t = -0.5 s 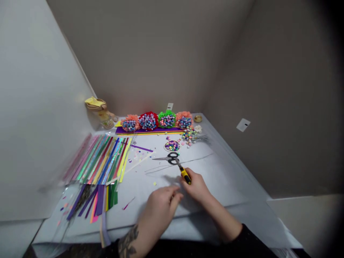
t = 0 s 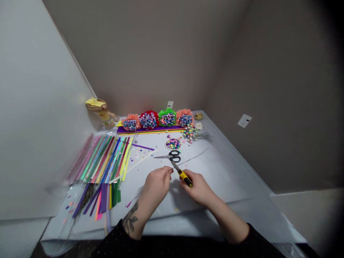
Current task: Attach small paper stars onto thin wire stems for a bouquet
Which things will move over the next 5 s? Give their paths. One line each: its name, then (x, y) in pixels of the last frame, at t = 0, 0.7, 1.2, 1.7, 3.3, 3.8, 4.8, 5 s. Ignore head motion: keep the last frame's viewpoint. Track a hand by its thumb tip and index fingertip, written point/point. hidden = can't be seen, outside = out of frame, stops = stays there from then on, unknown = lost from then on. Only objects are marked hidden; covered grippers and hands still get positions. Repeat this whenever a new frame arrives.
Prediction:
yellow and black pliers: (183, 176) (182, 216) (205, 178) (218, 158) (219, 160) (216, 145) (169, 152) (169, 153)
thin wire stem: (175, 168) (167, 181) (149, 156) (155, 156) (154, 146) stops
left hand: (170, 173)/(175, 176) (172, 172)/(174, 172) (147, 155)/(149, 152) (156, 161)/(153, 161) (152, 147)/(154, 147) (150, 148)/(152, 146) (150, 153)/(153, 147) (150, 152)/(153, 147)
right hand: (181, 184)/(180, 182) (193, 227)/(190, 228) unknown

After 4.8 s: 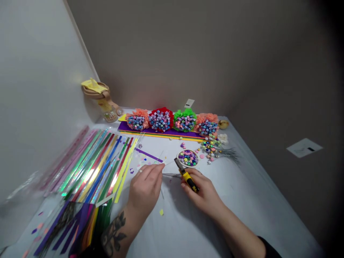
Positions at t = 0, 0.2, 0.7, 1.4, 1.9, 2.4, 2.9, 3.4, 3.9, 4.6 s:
yellow and black pliers: (186, 176) (185, 176) (187, 186) (191, 178) (191, 177) (191, 178) (190, 182) (176, 214) stops
thin wire stem: (168, 163) (169, 163) (168, 169) (171, 168) (172, 171) (172, 174) (173, 174) (165, 169) (199, 187) (218, 156)
left hand: (160, 173)/(166, 166) (160, 173)/(165, 166) (161, 172)/(165, 172) (161, 177)/(166, 172) (161, 179)/(167, 172) (162, 180)/(168, 175) (161, 180)/(168, 175) (159, 166)/(155, 164) (188, 185)/(187, 182) (201, 172)/(200, 169)
right hand: (184, 184)/(182, 185) (184, 185)/(182, 186) (185, 197)/(182, 199) (188, 188)/(183, 179) (189, 183)/(189, 180) (190, 184)/(188, 182) (188, 190)/(185, 186) (185, 233)/(185, 220) (212, 190)/(207, 191) (224, 158)/(218, 157)

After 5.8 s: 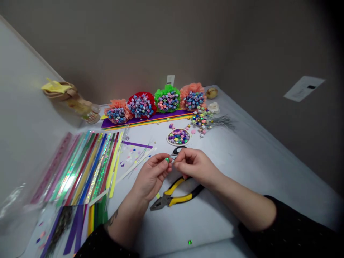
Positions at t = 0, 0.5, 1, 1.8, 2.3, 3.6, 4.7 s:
thin wire stem: (173, 161) (173, 163) (174, 163) (174, 166) (173, 165) (173, 166) (173, 168)
shiny green paper star: (167, 160) (170, 161) (170, 162) (170, 164) (170, 163) (170, 164) (169, 167)
left hand: (169, 162)/(167, 157) (171, 163)/(170, 158) (171, 164)/(171, 158) (171, 165)/(167, 159) (172, 167)/(171, 162) (171, 166)/(172, 163) (173, 167)/(173, 165)
right hand: (176, 167)/(177, 166) (176, 169)/(177, 169) (178, 169)/(177, 168) (179, 170)/(178, 172) (175, 167)/(176, 171) (174, 168)/(179, 172) (176, 171)/(179, 175)

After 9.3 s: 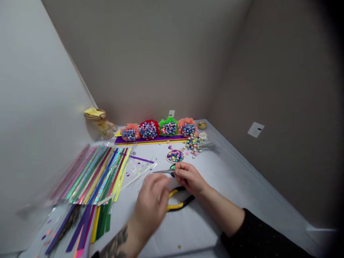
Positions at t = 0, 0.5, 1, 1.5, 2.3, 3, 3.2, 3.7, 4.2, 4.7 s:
thin wire stem: (174, 171) (175, 186) (176, 189) (170, 173) (169, 173) (168, 173) (166, 171) (152, 80) (165, 173) (165, 169)
shiny green paper star: (173, 173) (169, 173) (169, 175) (169, 176) (169, 178) (167, 176) (166, 174) (148, 79) (165, 176) (165, 172)
right hand: (175, 173)/(179, 175) (171, 175)/(172, 177) (173, 175)/(171, 177) (172, 176)/(172, 178) (172, 176)/(172, 179) (171, 175)/(171, 178) (170, 170)/(170, 173) (153, 84)/(154, 87) (169, 175)/(169, 177) (168, 170)/(168, 170)

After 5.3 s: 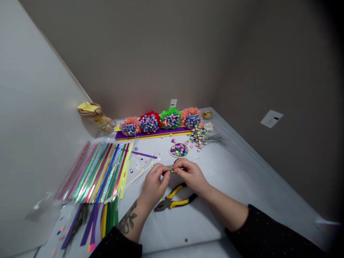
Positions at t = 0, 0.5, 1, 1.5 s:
thin wire stem: (170, 168) (171, 168) (175, 161) (174, 166)
shiny green paper star: (172, 171) (176, 168) (187, 153) (188, 155)
right hand: (174, 169)/(174, 170) (174, 170)/(174, 168) (183, 160)/(182, 153) (178, 162)/(178, 164)

